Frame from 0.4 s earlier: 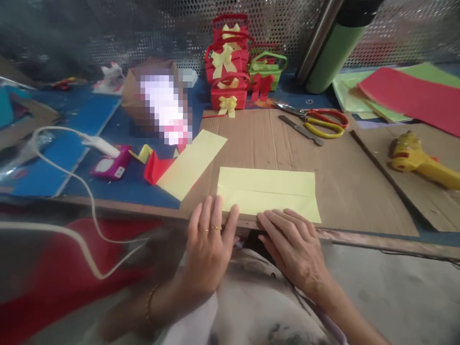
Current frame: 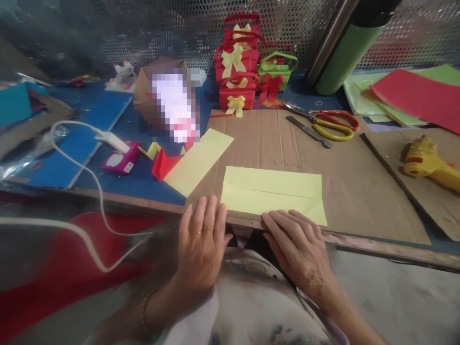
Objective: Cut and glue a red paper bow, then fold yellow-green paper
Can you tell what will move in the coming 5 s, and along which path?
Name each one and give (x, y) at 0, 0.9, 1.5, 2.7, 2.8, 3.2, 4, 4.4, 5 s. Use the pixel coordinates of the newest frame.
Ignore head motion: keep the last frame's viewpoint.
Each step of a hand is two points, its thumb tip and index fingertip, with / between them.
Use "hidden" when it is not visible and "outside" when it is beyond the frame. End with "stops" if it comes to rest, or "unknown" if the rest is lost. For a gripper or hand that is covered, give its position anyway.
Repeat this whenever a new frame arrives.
creased yellow-green paper sheet: (273, 195) (269, 193) (267, 191) (264, 178) (263, 177) (263, 177) (266, 177) (266, 174) (268, 168)
left hand: (227, 227)/(224, 205) (260, 230)/(259, 209) (269, 230)/(258, 193) (279, 228)/(267, 191) (282, 229)/(268, 191) (283, 226)/(268, 190) (280, 225)/(269, 191) (277, 229)/(265, 188) (278, 189)/(270, 194)
right hand: (268, 232)/(261, 218) (273, 231)/(262, 217) (276, 228)/(274, 203) (291, 197)/(317, 205) (290, 198)/(318, 207) (294, 201)/(317, 208) (333, 203)/(354, 213) (292, 195)/(314, 197) (303, 195)/(304, 196)

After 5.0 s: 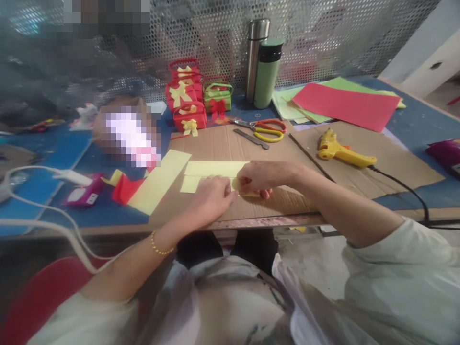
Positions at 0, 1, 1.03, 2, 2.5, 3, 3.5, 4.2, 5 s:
creased yellow-green paper sheet: (219, 176) (219, 180) (218, 180) (220, 179) (221, 179) (220, 179) (217, 187) (218, 193) (217, 195)
left hand: (233, 192)/(227, 198) (197, 193)/(191, 198) (195, 193)/(190, 198) (230, 223)/(225, 191) (220, 233)/(212, 193) (212, 222)/(207, 193) (219, 241)/(217, 214) (213, 234)/(217, 201) (201, 209)/(218, 204)
right hand: (250, 193)/(250, 194) (247, 192)/(253, 196) (247, 192)/(252, 196) (245, 192)/(252, 196) (244, 191)/(251, 196) (251, 184)/(256, 189) (232, 221)/(229, 202) (228, 211)/(228, 214) (230, 205)/(228, 209)

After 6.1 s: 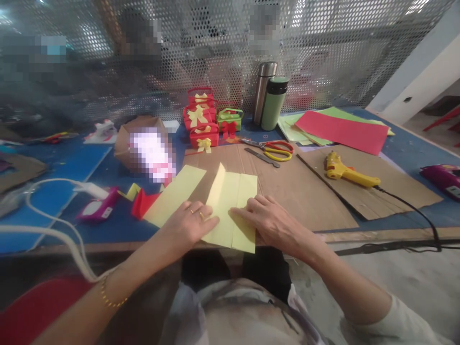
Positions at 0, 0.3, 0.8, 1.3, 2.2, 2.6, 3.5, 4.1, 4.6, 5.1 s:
creased yellow-green paper sheet: (231, 209) (227, 208) (230, 211) (245, 211) (244, 188) (244, 188) (242, 194) (242, 194) (246, 203) (245, 203)
left hand: (206, 221)/(215, 223) (198, 215)/(211, 218) (196, 220)/(211, 225) (216, 237)/(228, 220) (217, 189)/(210, 195) (215, 186)/(207, 189) (212, 189)/(208, 192) (214, 189)/(218, 182) (214, 199)/(217, 193) (213, 198)/(216, 192)
right hand: (244, 232)/(232, 214) (245, 215)/(239, 213) (255, 206)/(253, 213) (281, 222)/(275, 216) (279, 196)/(288, 206) (280, 193)/(282, 202) (277, 195)/(275, 188) (277, 196)/(267, 195) (280, 202)/(272, 202) (281, 201)/(272, 200)

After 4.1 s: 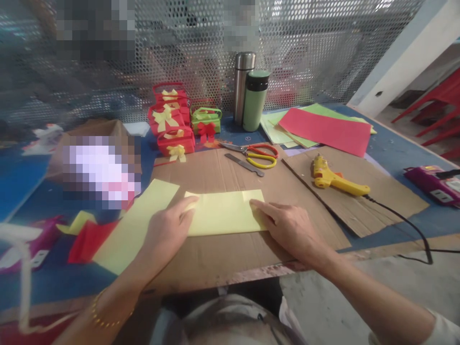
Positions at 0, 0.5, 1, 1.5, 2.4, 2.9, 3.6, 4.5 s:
creased yellow-green paper sheet: (224, 213) (227, 224) (226, 223) (227, 223) (225, 220) (229, 224) stops
left hand: (188, 210)/(195, 199) (189, 223)/(195, 212) (188, 222)/(194, 210) (189, 222)/(194, 210) (196, 227)/(194, 211) (186, 230)/(195, 217) stops
right hand: (263, 212)/(252, 210) (266, 222)/(257, 220) (267, 219)/(257, 217) (268, 220)/(257, 215) (266, 221)/(257, 221) (266, 223)/(257, 220) stops

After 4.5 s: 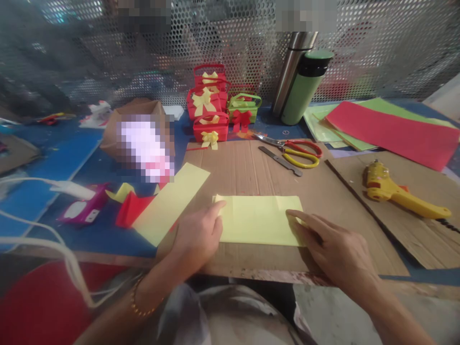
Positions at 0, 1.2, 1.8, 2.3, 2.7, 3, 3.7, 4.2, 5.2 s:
left hand: (215, 215)/(223, 202) (233, 219)/(225, 208) (228, 216)/(237, 204) (231, 218)/(238, 203) (232, 223)/(236, 203) (235, 226)/(237, 202) (240, 228)/(239, 206) (239, 228)/(238, 206) (256, 232)/(246, 229)
right hand: (301, 222)/(288, 216) (299, 222)/(285, 217) (304, 225)/(286, 217) (304, 224)/(287, 218) (304, 224)/(288, 218) (303, 221)/(291, 215) (287, 255)/(272, 244) (308, 262)/(301, 257) (294, 237)/(302, 246)

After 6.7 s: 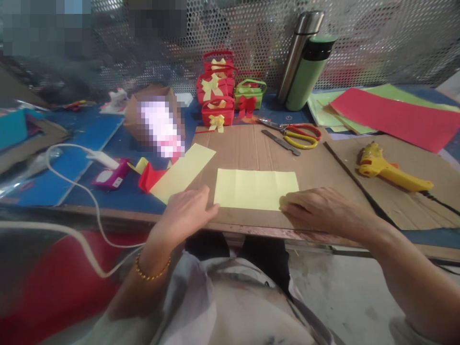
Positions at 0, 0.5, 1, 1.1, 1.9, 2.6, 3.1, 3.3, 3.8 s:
left hand: (213, 203)/(205, 207) (233, 206)/(229, 200) (259, 246)/(269, 208) (259, 244)/(270, 208) (259, 236)/(269, 207) (253, 245)/(260, 208) (226, 234)/(227, 203) (246, 235)/(238, 199) (256, 241)/(260, 200)
right hand: (293, 207)/(299, 216) (289, 207)/(296, 216) (305, 204)/(310, 216) (301, 206)/(299, 211) (283, 212)/(287, 211) (262, 215)/(270, 184) (263, 215)/(271, 184) (262, 214)/(269, 184) (263, 212)/(281, 186)

